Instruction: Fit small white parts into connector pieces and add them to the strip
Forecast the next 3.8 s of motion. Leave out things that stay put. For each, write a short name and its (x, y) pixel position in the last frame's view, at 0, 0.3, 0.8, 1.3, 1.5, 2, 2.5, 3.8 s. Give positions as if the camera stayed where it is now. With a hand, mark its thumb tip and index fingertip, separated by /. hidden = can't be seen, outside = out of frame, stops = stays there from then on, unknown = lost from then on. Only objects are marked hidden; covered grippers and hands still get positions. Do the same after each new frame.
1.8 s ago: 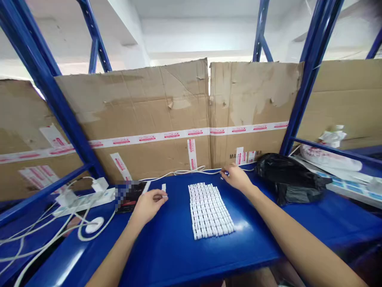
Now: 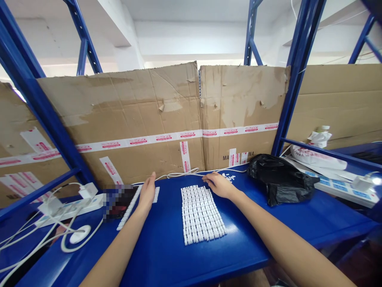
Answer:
white connector piece: hidden hidden hidden (186, 178) (188, 183) (190, 183) (190, 185) (155, 213)
left hand: (155, 173)/(159, 174) (175, 167)/(177, 165) (191, 187)/(195, 178) (186, 178)/(189, 174) (189, 180)/(191, 177) (188, 181)/(189, 179) (192, 187)/(191, 182) (153, 212)/(156, 211)
right hand: (209, 181)/(202, 182) (204, 186)/(195, 186) (202, 180)/(199, 182) (196, 178)/(195, 176) (191, 185)/(188, 182) (194, 185)/(188, 185) (218, 176)/(217, 177) (216, 174)/(218, 178)

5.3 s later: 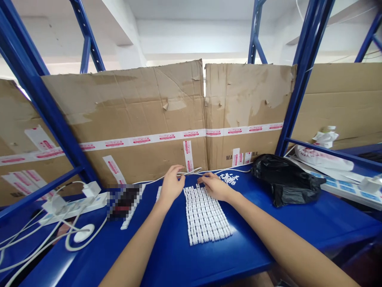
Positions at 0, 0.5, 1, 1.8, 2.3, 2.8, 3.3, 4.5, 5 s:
white connector piece: hidden hidden (186, 181) (191, 180) (190, 180) (193, 182) (195, 186) (156, 206) hidden
left hand: (182, 175)/(186, 169) (182, 181)/(187, 177) (185, 182)/(189, 180) (191, 183)/(194, 179) (193, 184)/(191, 179) (191, 182)/(192, 175) (196, 188)/(197, 184) (158, 206)/(155, 198) (169, 182)/(164, 178)
right hand: (207, 185)/(197, 182) (205, 181)/(200, 180) (206, 182)/(202, 183) (192, 179)/(193, 176) (218, 171)/(216, 170) (195, 185)/(190, 185) (211, 173)/(208, 173) (212, 179)/(211, 180) (204, 189)/(191, 187)

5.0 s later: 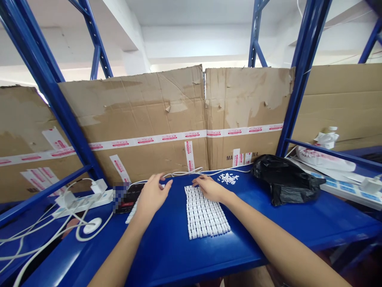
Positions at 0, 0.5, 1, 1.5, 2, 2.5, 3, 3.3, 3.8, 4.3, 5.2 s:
white connector piece: hidden hidden hidden hidden (191, 181) (192, 182) (191, 181) (193, 185) (191, 184) (154, 213) hidden
left hand: (170, 180)/(166, 176) (184, 177)/(188, 176) (183, 184)/(187, 183) (183, 184)/(187, 184) (192, 181)/(193, 178) (191, 179)/(195, 180) (196, 185)/(194, 180) (194, 186)/(197, 182) (192, 185)/(194, 180) (157, 216)/(156, 213) (160, 195)/(153, 193)
right hand: (204, 187)/(192, 185) (204, 184)/(193, 187) (205, 181)/(203, 184) (207, 180)/(205, 182) (201, 174)/(200, 174) (194, 184)/(189, 182) (223, 173)/(222, 175) (194, 181)/(196, 188) (206, 177)/(207, 182) (213, 173)/(215, 176) (193, 183)/(187, 184)

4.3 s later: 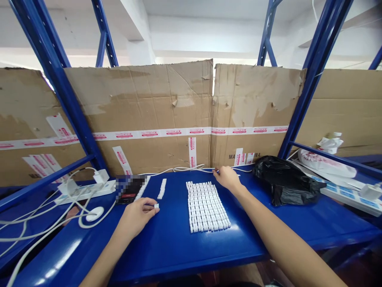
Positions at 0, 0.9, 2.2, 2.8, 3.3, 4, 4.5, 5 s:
white connector piece: hidden hidden (198, 175) (198, 174) (200, 175) (200, 178) (201, 180) (184, 200)
left hand: (159, 208)/(158, 206) (163, 188)/(155, 186) (198, 175)/(198, 173) (198, 176)/(196, 172) (198, 177)/(196, 174) (199, 179)/(200, 167) (200, 181)/(203, 169) (185, 200)/(187, 200)
right hand: (215, 170)/(217, 173) (195, 178)/(189, 180) (199, 178)/(196, 172) (201, 178)/(197, 171) (202, 177)/(198, 175) (203, 178)/(201, 183) (203, 180)/(203, 184) (228, 175)/(228, 177)

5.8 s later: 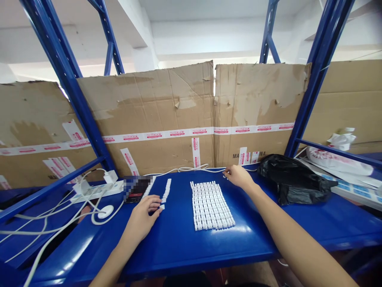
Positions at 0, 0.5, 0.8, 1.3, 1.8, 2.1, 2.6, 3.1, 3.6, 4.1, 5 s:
white connector piece: hidden hidden hidden (184, 184) (195, 183) (198, 181) (200, 181) (198, 177) (198, 178) (199, 179) (162, 219)
left hand: (161, 207)/(162, 203) (163, 202)/(163, 190) (175, 190)/(185, 182) (182, 185)/(185, 186) (195, 185)/(199, 182) (197, 184)/(199, 174) (199, 184)/(202, 176) (200, 180)/(198, 173) (197, 176)/(197, 174) (198, 177)/(197, 176) (163, 219)/(164, 216)
right hand: (225, 173)/(226, 174) (221, 176)/(221, 178) (218, 176)/(219, 179) (218, 177)/(219, 180) (198, 182)/(198, 185) (201, 182)/(200, 184) (204, 182)/(206, 187) (226, 173)/(227, 176) (202, 179)/(198, 177) (202, 180)/(199, 180) (232, 175)/(228, 175)

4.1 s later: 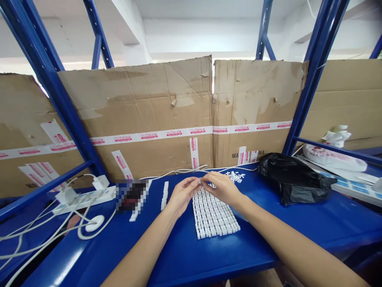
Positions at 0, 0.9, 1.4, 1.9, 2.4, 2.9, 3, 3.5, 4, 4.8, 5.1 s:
short strip of white connectors: (165, 195) (165, 195) (165, 195) (165, 195) (165, 195) (164, 196) (164, 196) (160, 197) (149, 197) stops
white connector piece: (200, 182) (160, 229) (160, 213) (161, 213) hidden hidden hidden hidden hidden hidden hidden
left hand: (198, 180)/(197, 179) (161, 229)/(163, 224) (159, 214)/(159, 209) (163, 213)/(162, 215) (169, 211)/(158, 201) (164, 211)/(161, 201) (163, 211)/(161, 201) (158, 212)/(157, 201) (141, 210)/(141, 199) stops
right hand: (203, 183)/(200, 183) (232, 176)/(229, 176) (226, 175)/(226, 175) (225, 175)/(224, 176) (212, 176)/(210, 177) (172, 191)/(161, 181) (171, 196)/(160, 182) (166, 198)/(157, 182) (155, 197)/(151, 181) (154, 184)/(151, 180) (154, 183)/(151, 181)

